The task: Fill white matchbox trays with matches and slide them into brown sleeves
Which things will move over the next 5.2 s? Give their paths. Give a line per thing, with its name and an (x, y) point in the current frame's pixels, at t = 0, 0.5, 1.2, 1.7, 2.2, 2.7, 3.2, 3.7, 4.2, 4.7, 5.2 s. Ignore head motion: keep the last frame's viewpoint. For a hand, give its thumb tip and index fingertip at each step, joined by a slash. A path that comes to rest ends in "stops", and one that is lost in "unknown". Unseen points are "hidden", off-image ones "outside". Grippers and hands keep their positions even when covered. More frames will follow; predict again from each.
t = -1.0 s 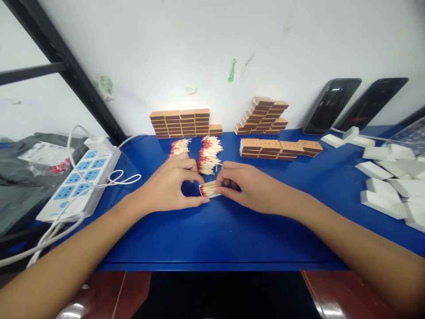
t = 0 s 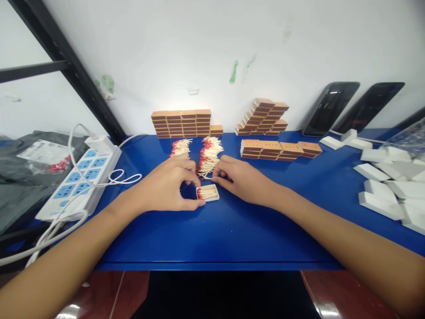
red-tipped match: hidden hidden hidden hidden (206, 180) (214, 186) (211, 184) (214, 183) (208, 190) hidden hidden
left hand: (204, 202)/(200, 192) (204, 205)/(199, 193) (205, 205)/(199, 193) (204, 205)/(200, 194) (205, 205)/(199, 194) (204, 206)/(199, 196) (204, 205)/(198, 194) (204, 205)/(199, 194) (207, 201)/(201, 190) (207, 203)/(203, 189) (209, 196)/(206, 185)
right hand: (215, 178)/(216, 181) (211, 179)/(211, 180) (211, 179)/(211, 180) (209, 178)/(209, 179) (213, 180)/(215, 183) (222, 179)/(225, 182) (217, 182)/(219, 184) (218, 180)/(222, 183) (214, 190)/(216, 192) (220, 182)/(224, 185) (286, 117)/(287, 125)

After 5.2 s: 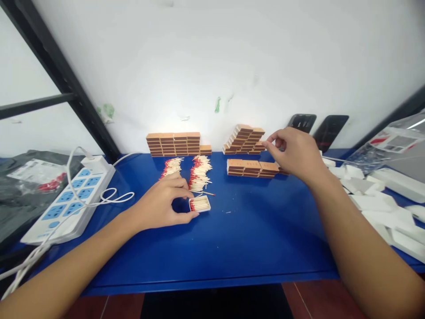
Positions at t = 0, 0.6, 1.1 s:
left hand: (198, 213)/(195, 202) (196, 205)/(195, 194) (196, 205)/(195, 193)
right hand: (261, 143)/(264, 149) (277, 171)/(273, 160) (268, 171)/(269, 164)

